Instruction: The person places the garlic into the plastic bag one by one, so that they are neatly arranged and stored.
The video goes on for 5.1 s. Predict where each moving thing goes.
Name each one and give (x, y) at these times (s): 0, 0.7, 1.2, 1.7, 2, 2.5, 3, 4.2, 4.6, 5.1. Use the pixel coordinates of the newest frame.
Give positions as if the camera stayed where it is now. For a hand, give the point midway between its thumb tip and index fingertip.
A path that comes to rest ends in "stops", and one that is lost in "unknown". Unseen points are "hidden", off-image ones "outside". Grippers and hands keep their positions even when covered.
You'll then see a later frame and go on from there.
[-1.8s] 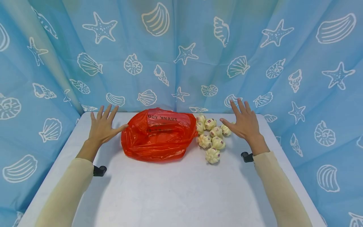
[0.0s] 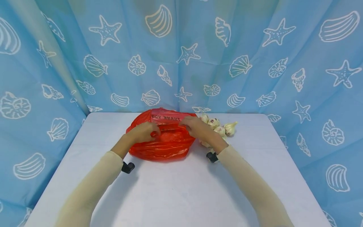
red plastic bag: (163, 135) (162, 134) (160, 135) (163, 144) (166, 143) (163, 143) (163, 145) (163, 143) stops
left hand: (162, 136) (152, 129) (135, 119) (131, 126) (153, 135) (150, 138) (146, 137) stops
right hand: (185, 126) (187, 131) (193, 134) (197, 130) (189, 130) (193, 134) (191, 135) (211, 124) (226, 118) (234, 123)

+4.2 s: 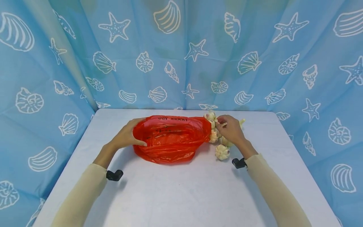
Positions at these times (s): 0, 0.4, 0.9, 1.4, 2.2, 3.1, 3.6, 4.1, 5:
white garlic bulb: (237, 126) (237, 126) (237, 126) (237, 125) (237, 124) (220, 109) (195, 110) (182, 125) (189, 130)
right hand: (218, 121) (234, 116) (241, 121) (238, 124) (238, 122) (220, 108) (197, 109) (184, 124) (190, 129)

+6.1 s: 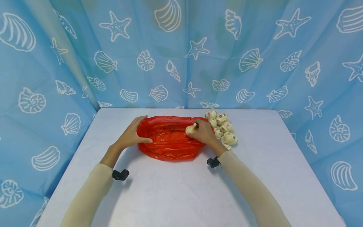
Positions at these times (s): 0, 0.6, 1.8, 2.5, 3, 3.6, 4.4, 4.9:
white garlic bulb: (227, 127) (227, 127) (227, 127) (227, 127) (227, 126) (229, 125) (229, 122) (228, 120)
right hand: (193, 129) (193, 123) (225, 118) (228, 125) (228, 126) (228, 124) (228, 122) (226, 120)

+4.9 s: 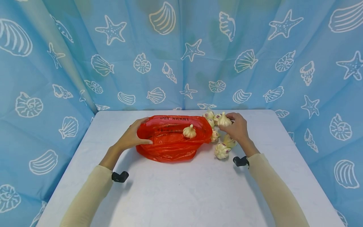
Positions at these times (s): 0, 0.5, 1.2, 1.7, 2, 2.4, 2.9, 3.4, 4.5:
white garlic bulb: (225, 120) (218, 114) (196, 109) (178, 117) (176, 122) (176, 125) (175, 129) (176, 132) (177, 134)
right hand: (223, 121) (217, 114) (196, 109) (180, 117) (177, 121) (177, 123) (176, 127) (177, 130) (184, 120)

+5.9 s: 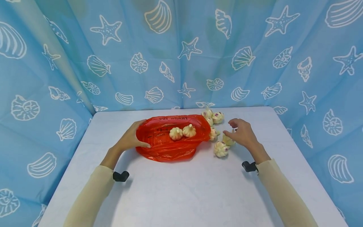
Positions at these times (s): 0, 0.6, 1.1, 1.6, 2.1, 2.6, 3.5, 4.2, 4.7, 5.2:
white garlic bulb: (229, 139) (230, 138) (231, 133) (234, 134) (235, 134) (234, 134) (234, 131) (218, 118) (205, 114) (188, 112)
right hand: (227, 128) (228, 133) (235, 125) (238, 128) (233, 132) (232, 133) (233, 129) (217, 118) (204, 113) (188, 112)

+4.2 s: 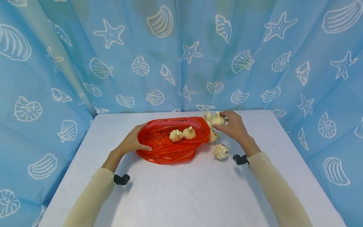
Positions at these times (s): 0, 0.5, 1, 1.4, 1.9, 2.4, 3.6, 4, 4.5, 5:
white garlic bulb: (218, 120) (205, 116) (189, 114) (177, 116) (166, 123) (162, 129) (162, 133) (162, 135) stops
right hand: (217, 120) (204, 115) (189, 114) (178, 117) (168, 123) (163, 127) (163, 132) (163, 135) stops

